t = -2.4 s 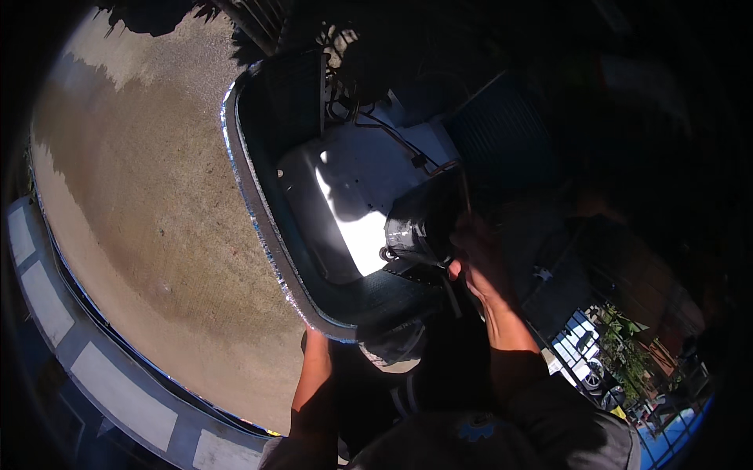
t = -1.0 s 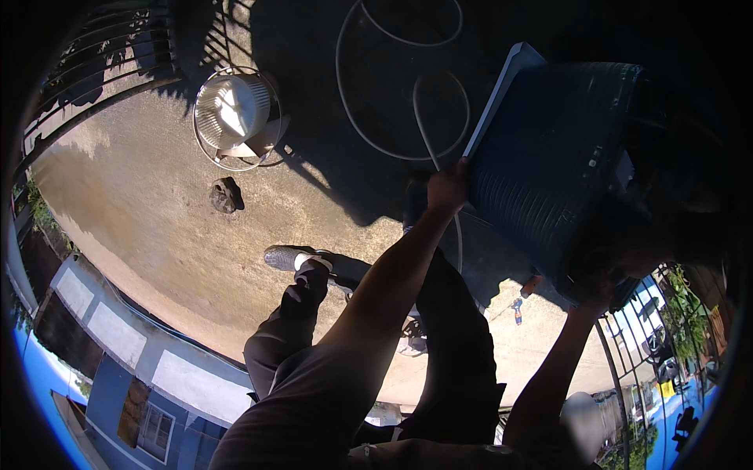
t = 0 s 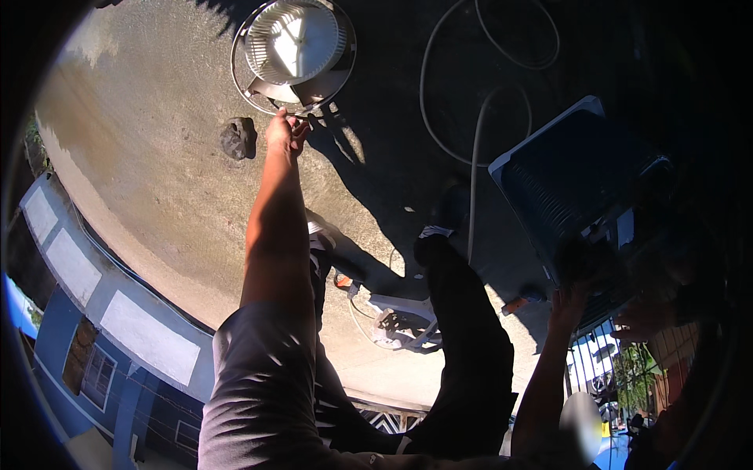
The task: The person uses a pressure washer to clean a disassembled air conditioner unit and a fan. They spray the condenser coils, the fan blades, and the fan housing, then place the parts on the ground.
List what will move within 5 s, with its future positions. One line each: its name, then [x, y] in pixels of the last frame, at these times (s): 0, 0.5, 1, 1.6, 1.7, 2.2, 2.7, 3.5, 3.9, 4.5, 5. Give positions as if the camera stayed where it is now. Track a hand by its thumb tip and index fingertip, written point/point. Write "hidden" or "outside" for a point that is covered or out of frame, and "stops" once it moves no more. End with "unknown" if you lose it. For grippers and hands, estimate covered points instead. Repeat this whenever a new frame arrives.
white cylindrical blower wheel: [294, 42] [293, 37] [193, 126] [182, 160] [185, 157] [181, 190] stops
ringed propeller fan blade: [292, 82] [271, 83] [188, 168] [202, 190] [209, 190] [209, 201] stops
white plastic fan housing: [402, 322] [402, 322] [402, 322] [402, 322] [402, 322] [402, 322] [433, 289] [438, 322] [272, 357] [102, 172] [143, 117]
black pressure washer gun: [349, 280] [349, 280] [349, 280] [349, 280] [349, 280] [349, 280] [344, 271] [168, 312] [72, 181] [59, 141] [75, 112]
left hand: [284, 106]/[286, 111] [294, 113]/[287, 115] [221, 199]/[219, 188] [219, 193]/[222, 197] [221, 192]/[224, 194] [385, 347]/[385, 342] [452, 299]/[458, 286] [447, 350]/[456, 352] [288, 388]/[295, 397] [87, 180]/[87, 189] [122, 152]/[118, 153]
right hand: [577, 291]/[581, 282] [545, 306]/[548, 294] [195, 119]/[198, 86] [175, 145]/[183, 139] [178, 144]/[187, 136] [191, 181]/[191, 177] [333, 235]/[325, 239] [102, 262]/[109, 252] [88, 124]/[87, 111] [87, 100]/[87, 92] [97, 99]/[99, 89]

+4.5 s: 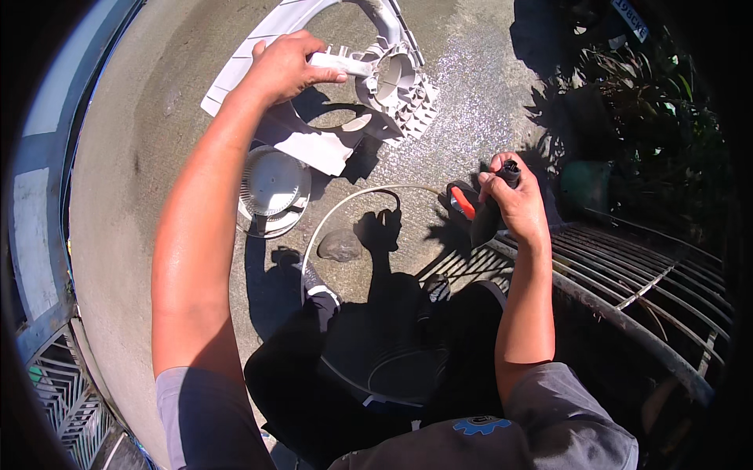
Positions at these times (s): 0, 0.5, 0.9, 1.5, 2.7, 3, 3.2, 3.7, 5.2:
white plastic fan housing: [335, 82] [373, 98] [353, 102] [346, 97] [330, 93] stops
black pressure washer gun: [487, 214] [488, 199] [485, 192] [459, 185] [466, 138] [481, 144] [471, 141] [463, 143] [455, 153]
left hand: [343, 80]/[320, 55] [340, 77]/[336, 61] [314, 85]/[320, 67] [357, 105]/[343, 98] [432, 148]/[449, 157] [446, 90]/[454, 105] [443, 83]/[448, 93] [439, 86]/[440, 94] [299, 161]/[276, 155]
right hand: [481, 175]/[491, 172] [467, 162]/[474, 157] [468, 156]/[474, 154] [437, 155]/[436, 143] [446, 162]/[445, 150] [463, 157]/[461, 170] [453, 161]/[457, 162] [448, 164]/[456, 160] [441, 169]/[448, 175]

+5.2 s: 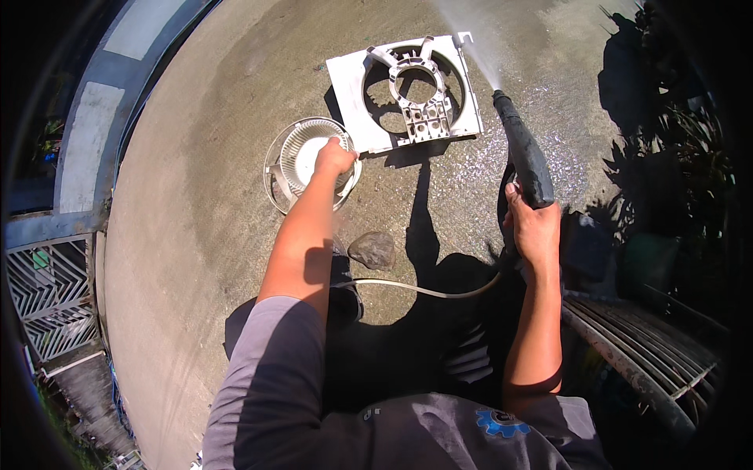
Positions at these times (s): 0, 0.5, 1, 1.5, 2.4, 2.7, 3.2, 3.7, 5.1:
white cylindrical blower wheel: [315, 155] [308, 108] [284, 136] [280, 164] [295, 166] [297, 161] [306, 157] [299, 163] [324, 159]
black pressure washer gun: [526, 159] [420, 169] [401, 175] [370, 195] [372, 178] [314, 169] [301, 139] [327, 146] [326, 148]
left hand: [357, 152]/[337, 141] [302, 97]/[306, 90] [294, 142]/[294, 137] [298, 185]/[297, 158] [334, 173]/[330, 159] [346, 164]/[344, 157] [348, 168]/[350, 161] [333, 179]/[336, 169] [300, 156]/[301, 136]
right hand: [505, 186]/[512, 196] [421, 211]/[436, 196] [413, 215]/[425, 200] [393, 228]/[399, 211] [384, 215]/[397, 194] [325, 192]/[344, 173] [307, 161]/[330, 148] [337, 168]/[355, 152] [334, 177]/[352, 159]

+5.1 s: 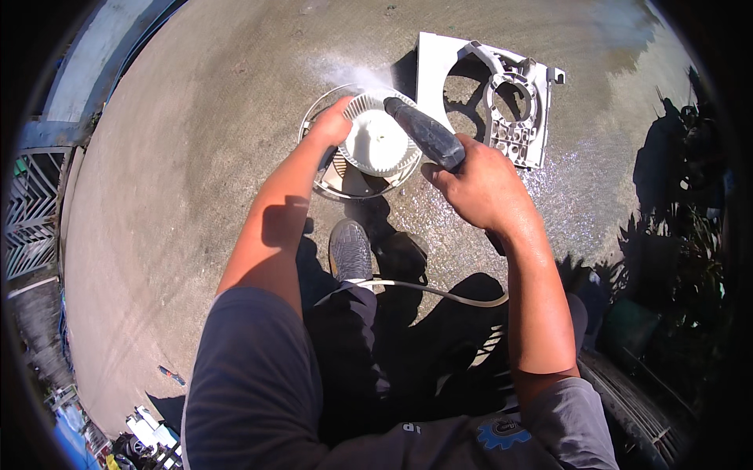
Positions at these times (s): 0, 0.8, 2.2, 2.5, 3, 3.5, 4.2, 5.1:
white cylindrical blower wheel: [378, 135] [364, 142] [369, 131] [371, 128] [368, 138] [372, 124] [370, 134] [363, 148]
black pressure washer gun: [428, 135] [466, 197] [469, 187] [469, 185] [471, 189] [464, 188] stops
left hand: [347, 122]/[353, 100] [343, 121]/[356, 105] [339, 117]/[364, 85] [340, 107]/[361, 82] [346, 111]/[365, 91] [339, 116]/[348, 91] [336, 116]/[361, 92] [343, 118]/[369, 93]
right hand: [433, 174]/[451, 159] [477, 238]/[488, 219] [481, 233]/[491, 213] [480, 231]/[491, 211] [484, 231]/[494, 211] [478, 229]/[489, 210] stops

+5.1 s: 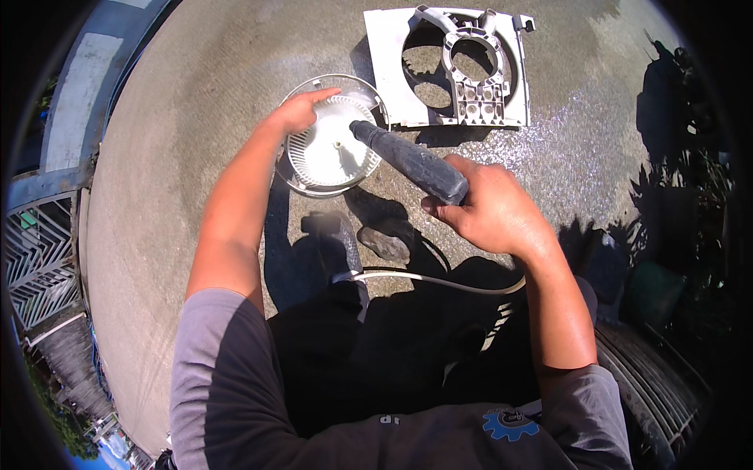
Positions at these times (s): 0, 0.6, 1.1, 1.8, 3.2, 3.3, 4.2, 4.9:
white cylindrical blower wheel: [334, 140] [337, 131] [338, 128] [337, 126] [338, 123] [335, 117] [307, 87] [312, 84]
black pressure washer gun: [416, 163] [420, 158] [422, 159] [421, 160] [502, 141] [513, 142] [508, 145] [470, 117]
left hand: [307, 114]/[329, 84] [309, 108]/[325, 81] [318, 111]/[326, 85] [314, 98]/[322, 78] [315, 101]/[311, 80] [337, 107]/[327, 86] [287, 55]/[297, 64] [303, 58]/[306, 66]
right hand: [438, 206]/[449, 183] [433, 200]/[447, 177] [436, 196]/[448, 173] [437, 205]/[448, 176] [506, 182]/[512, 185] [514, 176]/[519, 182] [511, 216]/[519, 185] [474, 145]/[486, 171]

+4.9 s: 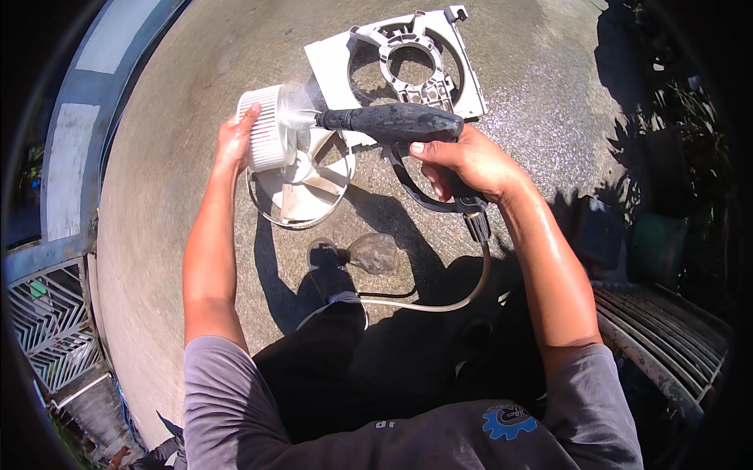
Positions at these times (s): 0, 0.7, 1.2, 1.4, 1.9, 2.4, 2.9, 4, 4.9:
white cylindrical blower wheel: [272, 127] [261, 137] [269, 139] [270, 136] [283, 114] [276, 128] [297, 142] [300, 148] [250, 153]
black pressure washer gun: [400, 123] [395, 134] [393, 151] [395, 139] [422, 117] [435, 135] [408, 149] [404, 148] [403, 155]
left hand: [257, 105]/[263, 111] [220, 123]/[242, 120] [245, 114]/[256, 118] [261, 109]/[267, 118] [290, 106]/[289, 105] [303, 157]/[304, 138] [320, 177]/[322, 154] [315, 180]/[315, 179] [246, 132]/[253, 133]
right hand: [410, 149]/[429, 170] [407, 161]/[421, 173] [409, 178]/[418, 176] [409, 173]/[416, 169] [436, 154]/[445, 153] [460, 176]/[468, 164] [435, 188]/[440, 165] [428, 190]/[435, 167] [432, 204]/[435, 174]

